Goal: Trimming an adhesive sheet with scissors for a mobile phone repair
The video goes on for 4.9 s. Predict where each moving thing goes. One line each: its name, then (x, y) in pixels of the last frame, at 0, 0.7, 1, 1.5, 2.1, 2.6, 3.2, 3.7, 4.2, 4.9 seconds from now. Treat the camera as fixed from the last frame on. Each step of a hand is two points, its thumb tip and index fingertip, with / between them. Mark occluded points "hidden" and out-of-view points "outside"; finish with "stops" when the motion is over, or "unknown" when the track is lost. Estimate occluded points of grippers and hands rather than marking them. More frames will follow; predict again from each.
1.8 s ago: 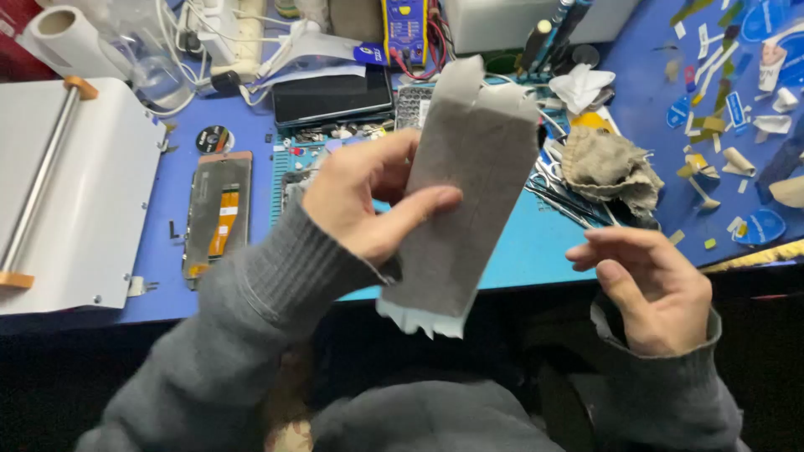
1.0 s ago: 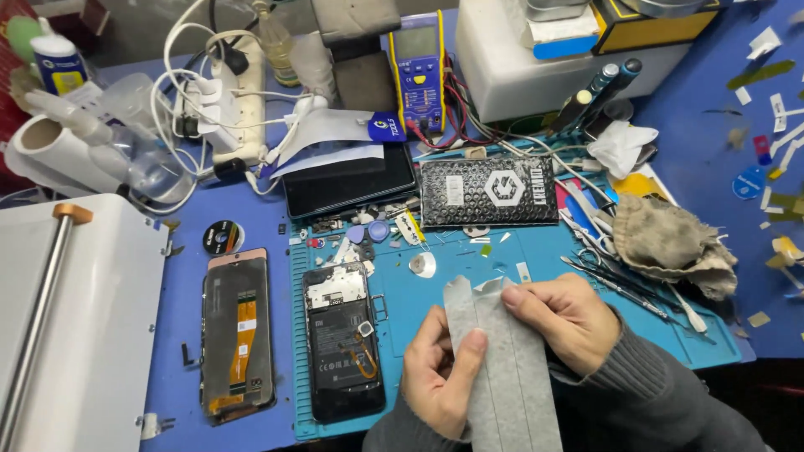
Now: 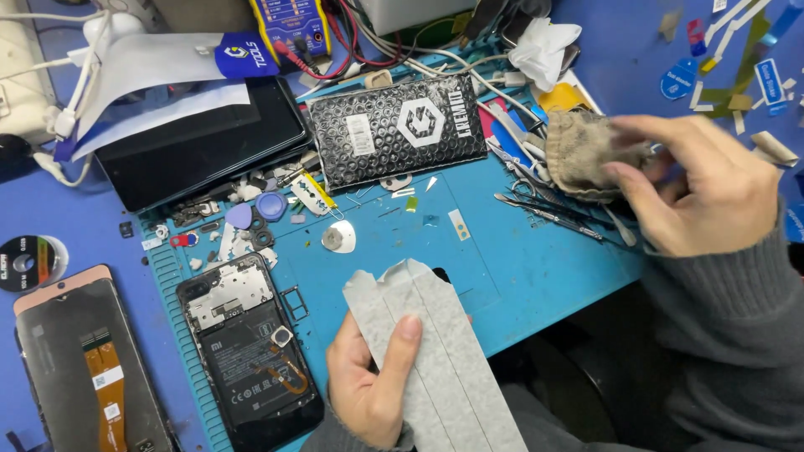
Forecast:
grey tape-covered sheet: (440, 377) (447, 387) (446, 380) (448, 382) (448, 380) (442, 382) (443, 383) (445, 390) stops
dirty beige rag: (601, 153) (551, 62) (505, 128) stops
black bubble-wrap pouch: (396, 129) (396, 129) (396, 129) (399, 104) (408, 129) stops
small silver scissors: (521, 180) (521, 180) (521, 180) (521, 180) (521, 180) (530, 175) (579, 195) (523, 288) (508, 296) (504, 295)
left hand: (412, 322)/(417, 290) (420, 327)/(420, 304) (421, 325)/(422, 305) (422, 325)/(423, 291) (428, 326)/(427, 296) (415, 320)/(410, 277) (429, 324)/(435, 315) (440, 335)/(446, 323) (445, 337)/(447, 329) (448, 337)/(448, 334)
right hand: (606, 159)/(621, 126) (576, 93)/(595, 32) (494, 175)/(488, 108) (458, 122)/(430, 64) (537, 114)/(545, 92) (534, 177)/(548, 163) (576, 212)/(572, 174) (547, 317)/(517, 278) (534, 319)/(502, 281) (532, 312)/(495, 275)

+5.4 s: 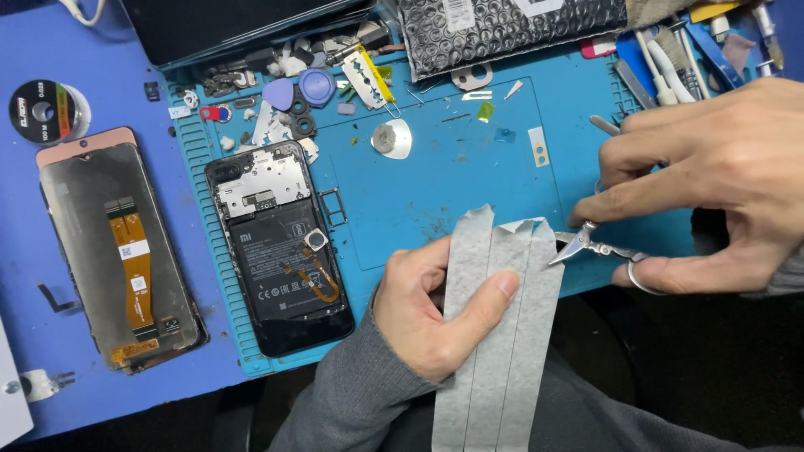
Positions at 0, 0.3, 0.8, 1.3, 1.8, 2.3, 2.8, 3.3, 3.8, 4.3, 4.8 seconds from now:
grey tape-covered sheet: (496, 339) (495, 337) (496, 335) (494, 337) (504, 334) (505, 316) (500, 320) (498, 324) (496, 344) stops
small silver scissors: (593, 245) (589, 243) (594, 237) (595, 237) (588, 233) (576, 233) (585, 234) (582, 239) (595, 240) (572, 241) (576, 231)
left hand: (508, 279)/(507, 276) (508, 278)/(506, 273) (507, 276)/(506, 268) (504, 273)/(510, 254) (513, 270)/(507, 260) (511, 274)/(511, 247) (506, 272)/(505, 258) (505, 276)/(505, 250) (504, 277)/(509, 255) (507, 279)/(496, 286) (506, 276)/(506, 265)
right hand: (620, 272)/(575, 221) (611, 266)/(572, 213) (616, 262)/(586, 211) (618, 270)/(575, 203) (609, 277)/(571, 209) (595, 267)/(569, 218) (605, 266)/(567, 215) (599, 274)/(568, 222) (622, 278)/(583, 214) (602, 279)/(563, 217) (598, 262)/(584, 205)

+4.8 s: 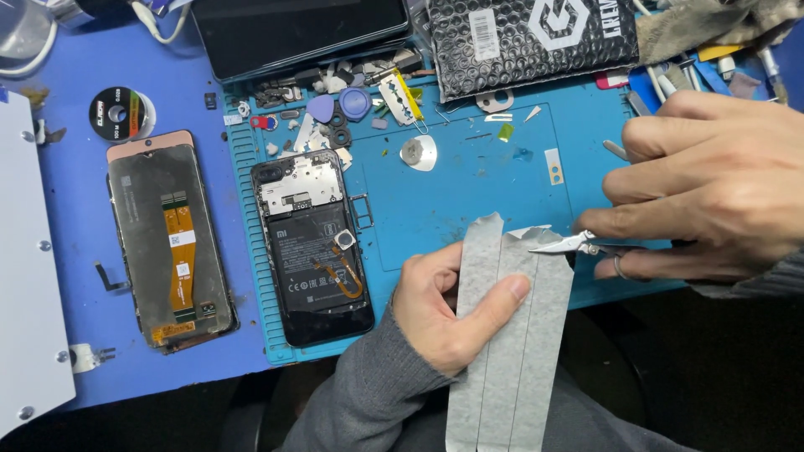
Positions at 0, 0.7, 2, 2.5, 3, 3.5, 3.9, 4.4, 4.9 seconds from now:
grey tape-covered sheet: (507, 342) (505, 341) (491, 350) (496, 346) (496, 343) (500, 345) stops
small silver scissors: (585, 246) (613, 254) (596, 261) (569, 264) (561, 263) (570, 257) (556, 261) stops
left hand: (519, 282)/(519, 273) (518, 282)/(512, 280) (531, 283)/(498, 279) (529, 284)/(498, 275) (532, 281)/(504, 278) (531, 280)/(512, 274) (533, 279)/(515, 274) (525, 276)/(513, 263) (527, 278)/(511, 270)
right hand: (606, 277)/(594, 223) (632, 301)/(581, 222) (617, 302)/(571, 234) (588, 300)/(559, 233) (581, 299)/(552, 232) (587, 296)/(570, 230) (569, 297)/(545, 229) (572, 288)/(548, 219) (560, 288)/(541, 224)

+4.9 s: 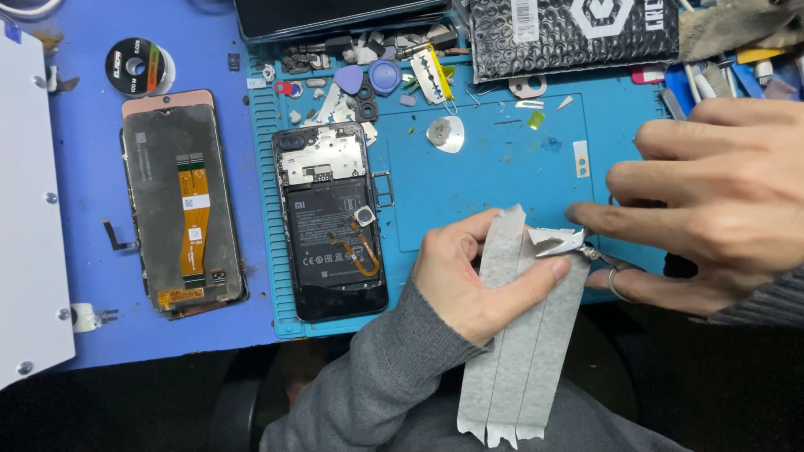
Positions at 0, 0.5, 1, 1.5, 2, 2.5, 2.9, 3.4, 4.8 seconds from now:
small silver scissors: (588, 250) (589, 247) (590, 251) (588, 249) (589, 254) (590, 252) (597, 254) (631, 237) (598, 250)
left hand: (558, 263)/(540, 255) (559, 262)/(546, 252) (562, 268)/(549, 253) (564, 267)/(544, 262) (565, 270)/(547, 263) (564, 269)/(550, 258) (567, 269)/(548, 262) (567, 269)/(540, 268) (575, 271)/(557, 258)
right hand: (588, 276)/(575, 210) (599, 273)/(578, 208) (599, 277)/(578, 211) (601, 279)/(581, 220) (602, 282)/(582, 222) (604, 286)/(578, 212) (611, 294)/(587, 218) (645, 291)/(614, 212) (610, 286)/(598, 239)

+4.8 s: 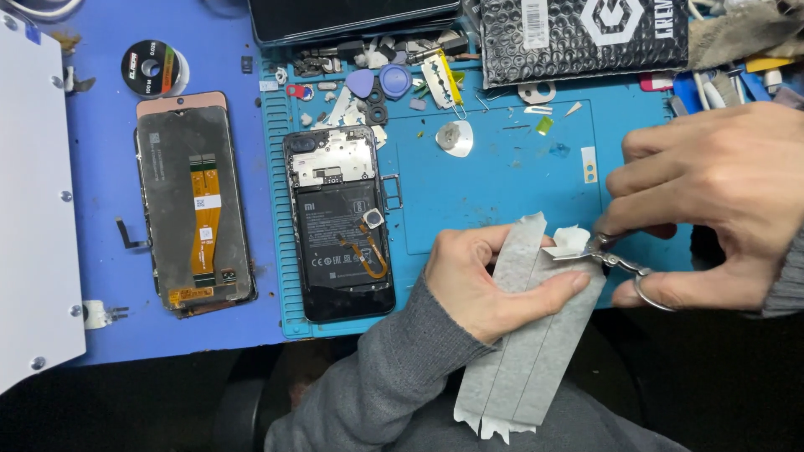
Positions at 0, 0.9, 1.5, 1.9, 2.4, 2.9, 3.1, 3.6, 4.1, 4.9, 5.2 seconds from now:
grey tape-covered sheet: (529, 331) (528, 333) (524, 336) (528, 336) (530, 337) (582, 309) (576, 301) (572, 305) (576, 306) (565, 308) (562, 309)
small silver scissors: (603, 256) (596, 259) (594, 252) (597, 249) (643, 212) (620, 256) (585, 249) (588, 247) (600, 240) hidden hidden
small grey tape offcut: hidden hidden hidden hidden (619, 198) (600, 243) (567, 241) (571, 255) (590, 251) (588, 248) (581, 258)
left hand: (580, 277)/(563, 263) (586, 280)/(535, 151) (582, 276)/(516, 145) (583, 276)/(516, 144) (587, 282)/(528, 150) (544, 229)/(562, 227) (577, 245)/(577, 224) (569, 249)/(559, 254) (572, 243)/(574, 238) (574, 246)/(576, 242) (572, 250)/(565, 252)
right hand: (615, 292)/(603, 246) (592, 296)/(605, 245) (602, 296)/(605, 236) (610, 284)/(597, 229) (649, 266)/(623, 188) (625, 302)/(629, 248) (604, 294)/(615, 247) (621, 278)/(620, 235) (667, 254)/(615, 213) (611, 256)/(611, 214) (610, 270)/(602, 258)

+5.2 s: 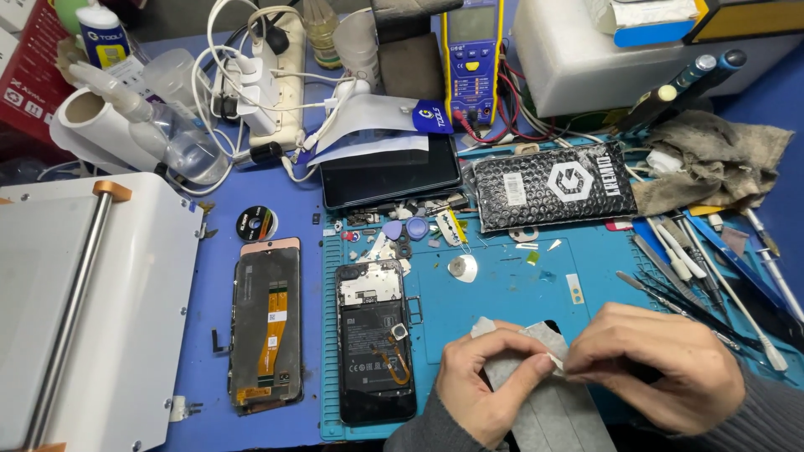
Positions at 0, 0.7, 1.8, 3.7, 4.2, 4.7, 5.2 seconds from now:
grey tape-covered sheet: (550, 409) (543, 417) (544, 423) (544, 434) (546, 434) (538, 450) (537, 421)
left hand: (552, 358)/(548, 359) (549, 361)/(549, 369) (558, 368)/(558, 354) (553, 372)/(560, 359) (554, 373)/(563, 364) (555, 383)/(476, 267) (535, 366)/(463, 271)
right hand: (575, 373)/(568, 364) (601, 409)/(553, 371) (578, 385)/(557, 374) unknown

